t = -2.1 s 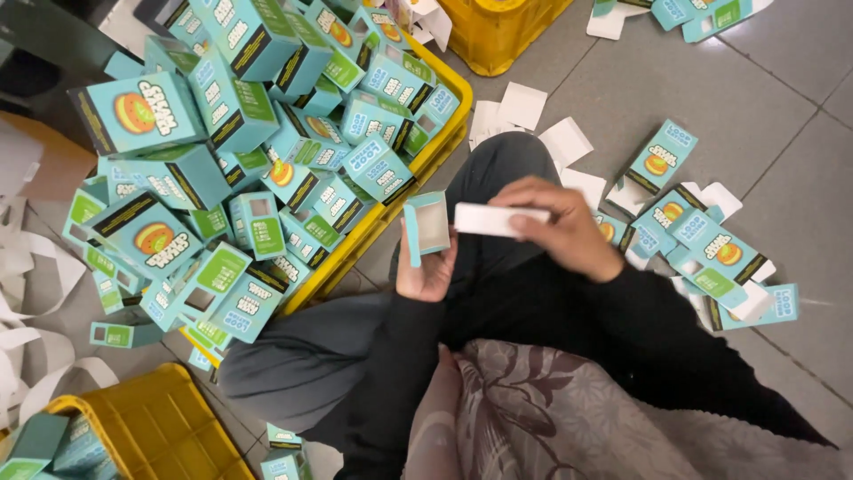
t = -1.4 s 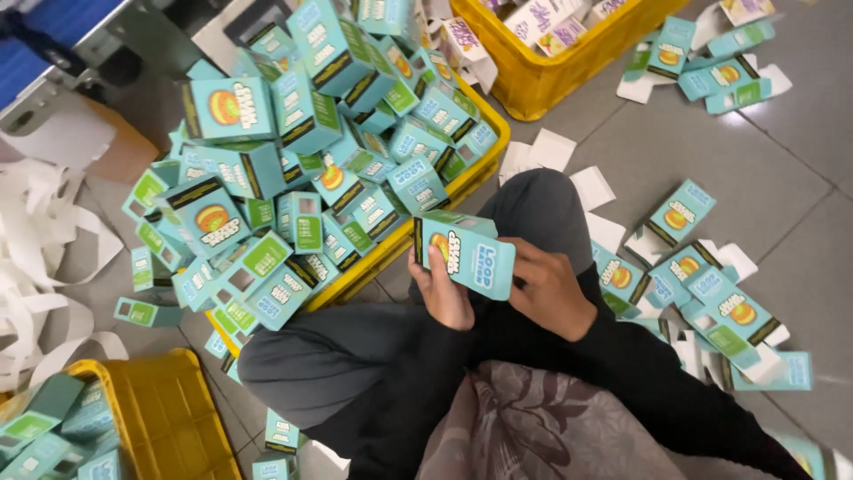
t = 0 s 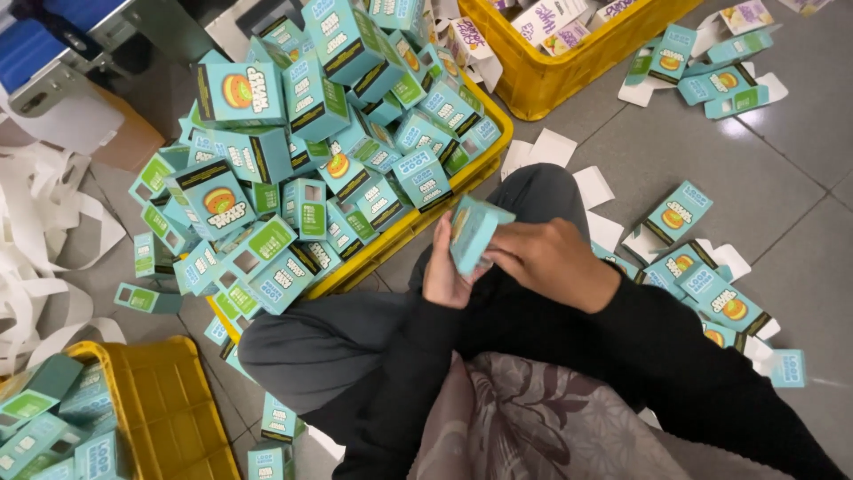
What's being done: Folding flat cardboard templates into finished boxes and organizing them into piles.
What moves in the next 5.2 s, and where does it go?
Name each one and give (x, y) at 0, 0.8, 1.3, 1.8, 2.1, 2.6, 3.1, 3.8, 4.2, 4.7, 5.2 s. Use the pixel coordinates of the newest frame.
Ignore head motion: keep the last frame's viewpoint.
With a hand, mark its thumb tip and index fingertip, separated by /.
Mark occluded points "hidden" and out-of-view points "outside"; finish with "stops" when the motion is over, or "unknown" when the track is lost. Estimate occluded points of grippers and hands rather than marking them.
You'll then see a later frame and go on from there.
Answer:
teal printed cardboard box: (476, 233) (463, 234) (468, 234) (466, 234) (466, 237) (457, 229) (483, 274) (480, 257) stops
left hand: (444, 213)/(450, 208) (490, 246)/(459, 212) (477, 238)/(451, 214) (476, 237)/(447, 215) (473, 241)/(447, 217) (484, 259)/(416, 213) (484, 286)/(458, 251) (517, 287)/(443, 225) (505, 283)/(422, 227) (503, 280)/(425, 224) (501, 278)/(433, 223)
right hand: (487, 255)/(497, 260) (485, 225)/(463, 231) (494, 244)/(477, 242) (493, 260)/(470, 260) (472, 251)/(476, 273) (495, 271)/(477, 238) (491, 273)/(488, 258) (479, 250)/(490, 210) (488, 232)/(480, 221) (484, 230)/(476, 220) (482, 235)/(480, 225)

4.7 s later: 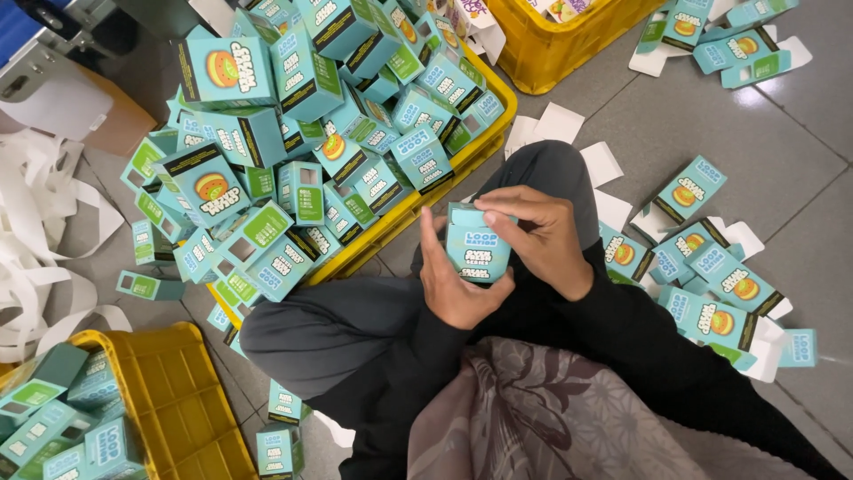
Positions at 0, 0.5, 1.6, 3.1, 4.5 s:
teal printed cardboard box: (478, 244) (479, 244) (450, 232) (281, 52) (281, 52)
teal printed cardboard box: (686, 193) (686, 193) (686, 193) (686, 193) (548, 228)
left hand: (506, 267)/(423, 210) (504, 264)/(432, 209) (503, 264)/(404, 217) (476, 266)/(464, 265) (513, 266)/(493, 209)
right hand: (485, 216)/(476, 206) (483, 221)/(481, 211) (474, 239)/(477, 196) (631, 127)/(637, 116) (547, 243)/(580, 121)

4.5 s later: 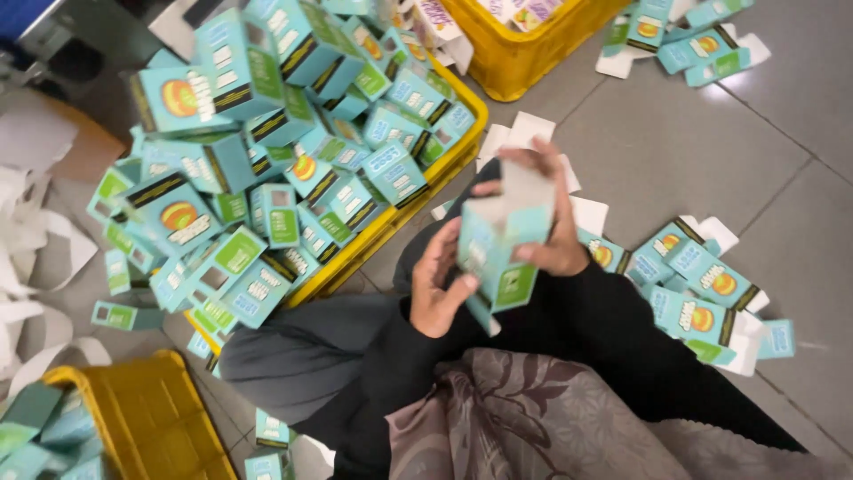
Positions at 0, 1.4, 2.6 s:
teal printed cardboard box: (504, 247) (421, 278) (411, 281)
left hand: (482, 279)/(462, 221) (437, 276)/(386, 235) (451, 292)/(380, 248)
right hand: (514, 256)/(541, 134) (442, 268)/(451, 189) (431, 247)/(422, 234)

